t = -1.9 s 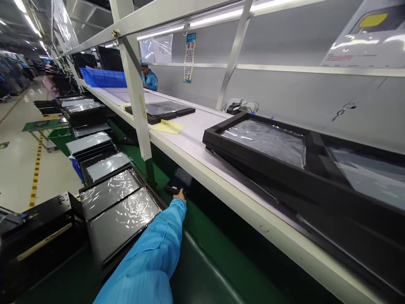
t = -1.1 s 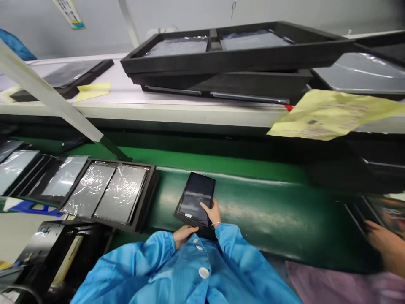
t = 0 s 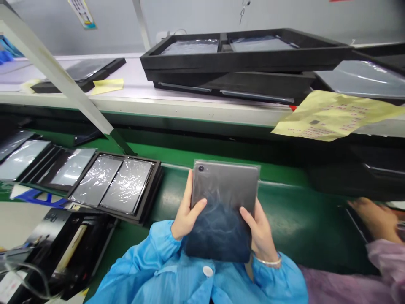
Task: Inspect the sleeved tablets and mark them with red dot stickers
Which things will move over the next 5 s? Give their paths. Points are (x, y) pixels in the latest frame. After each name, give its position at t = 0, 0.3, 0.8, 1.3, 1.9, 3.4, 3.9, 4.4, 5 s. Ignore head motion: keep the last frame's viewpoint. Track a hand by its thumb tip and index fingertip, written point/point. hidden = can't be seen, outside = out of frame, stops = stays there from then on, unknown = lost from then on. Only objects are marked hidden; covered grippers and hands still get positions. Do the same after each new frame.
gray tablet in clear sleeve: (221, 211) (235, 220) (239, 216) (220, 224) (224, 231) (239, 248) (226, 244) (224, 230) (221, 220)
left hand: (202, 198)/(190, 170) (208, 211)/(213, 188) (209, 211)/(225, 197) (188, 207)/(196, 202) (189, 212)/(197, 206) (177, 223)/(178, 219) (182, 225)/(178, 226) (189, 220)/(193, 219) (197, 217)/(199, 201)
right hand: (242, 204)/(247, 186) (251, 216)/(265, 195) (254, 217)/(266, 196) (240, 227)/(241, 220) (250, 235)/(244, 222) unknown

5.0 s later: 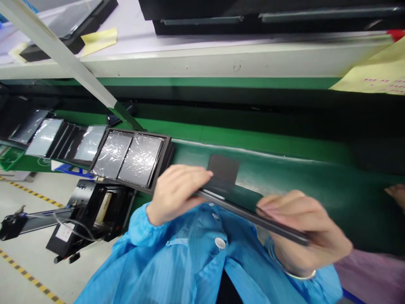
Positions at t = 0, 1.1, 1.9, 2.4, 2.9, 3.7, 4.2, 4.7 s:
gray tablet in clear sleeve: (244, 207) (276, 212) (283, 213) (269, 208) (228, 180) (231, 188) (229, 182) (232, 182)
left hand: (212, 200)/(216, 183) (215, 195)/(215, 183) (204, 196)/(203, 184) (201, 169)/(191, 152) (212, 167)/(225, 181) (208, 175)/(214, 180) (206, 178)/(209, 167) (208, 189)/(201, 169)
right hand: (269, 219)/(279, 221) (290, 200)/(299, 207) (305, 199)/(302, 205) (311, 213)/(317, 217) (266, 241)/(338, 213) (270, 260)/(264, 240) (288, 224)/(323, 184) (261, 196)/(277, 169)

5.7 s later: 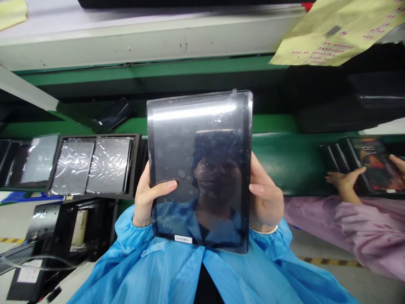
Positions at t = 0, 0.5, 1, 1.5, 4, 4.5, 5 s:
gray tablet in clear sleeve: (199, 171) (202, 173) (199, 169) (200, 170) hidden hidden (180, 148)
right hand: (245, 180)/(229, 140) (242, 177)/(230, 140) (244, 175)/(243, 144) (251, 183)/(244, 146) (400, 3)/(387, 11) outside/(389, 12) outside/(388, 14)

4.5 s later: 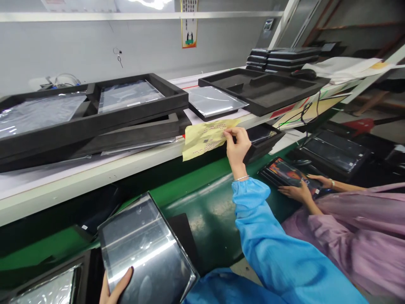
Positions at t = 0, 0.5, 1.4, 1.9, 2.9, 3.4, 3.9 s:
gray tablet in clear sleeve: hidden (143, 265) (144, 281) (131, 298) (129, 302) (176, 253) (180, 257)
black foam pad: (184, 236) (184, 236) (184, 236) (184, 236) (184, 236) (184, 236) (190, 243)
red dot sticker: hidden (226, 131) (176, 261) (171, 269) (170, 267) hidden hidden
right hand: (227, 132)/(225, 134) (226, 131)/(226, 134) (175, 263)/(180, 263) (170, 271)/(177, 269) (169, 270)/(180, 267) (189, 238)/(190, 237) (187, 258)/(192, 252)

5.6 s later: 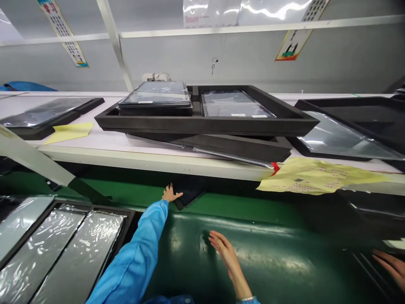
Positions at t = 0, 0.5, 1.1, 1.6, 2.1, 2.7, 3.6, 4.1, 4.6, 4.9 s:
gray tablet in clear sleeve: (189, 191) (193, 194) (170, 245) (176, 266) (169, 267) outside outside outside outside outside
left hand: (183, 188)/(176, 185) (183, 187)/(181, 187) (162, 267)/(158, 261) (170, 278)/(161, 266) (184, 263)/(169, 242) outside/(115, 274) outside outside outside outside
right hand: (215, 236)/(212, 234) (210, 230)/(207, 229) (202, 253)/(200, 256) (190, 267)/(192, 265) (179, 267)/(177, 267) (181, 303)/(186, 253) outside/(236, 298) outside outside outside

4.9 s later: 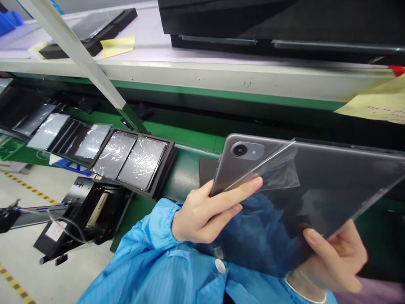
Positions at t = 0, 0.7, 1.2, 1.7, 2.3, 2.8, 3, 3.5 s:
gray tablet in clear sleeve: (294, 207) (295, 204) (298, 207) (301, 209) (300, 208) (306, 214) stops
left hand: (235, 207)/(263, 181) (238, 207)/(274, 186) (236, 202)/(269, 190) (247, 206)/(286, 200) (250, 208)/(297, 192) (253, 217)/(299, 195) (252, 213)/(297, 191) (250, 207)/(287, 193)
right hand: (304, 229)/(309, 222) (304, 230)/(310, 225) (308, 234)/(313, 224) (309, 232)/(316, 219) (307, 228)/(313, 213) (319, 238)/(327, 238) (318, 239)/(324, 229) (315, 236)/(318, 217)

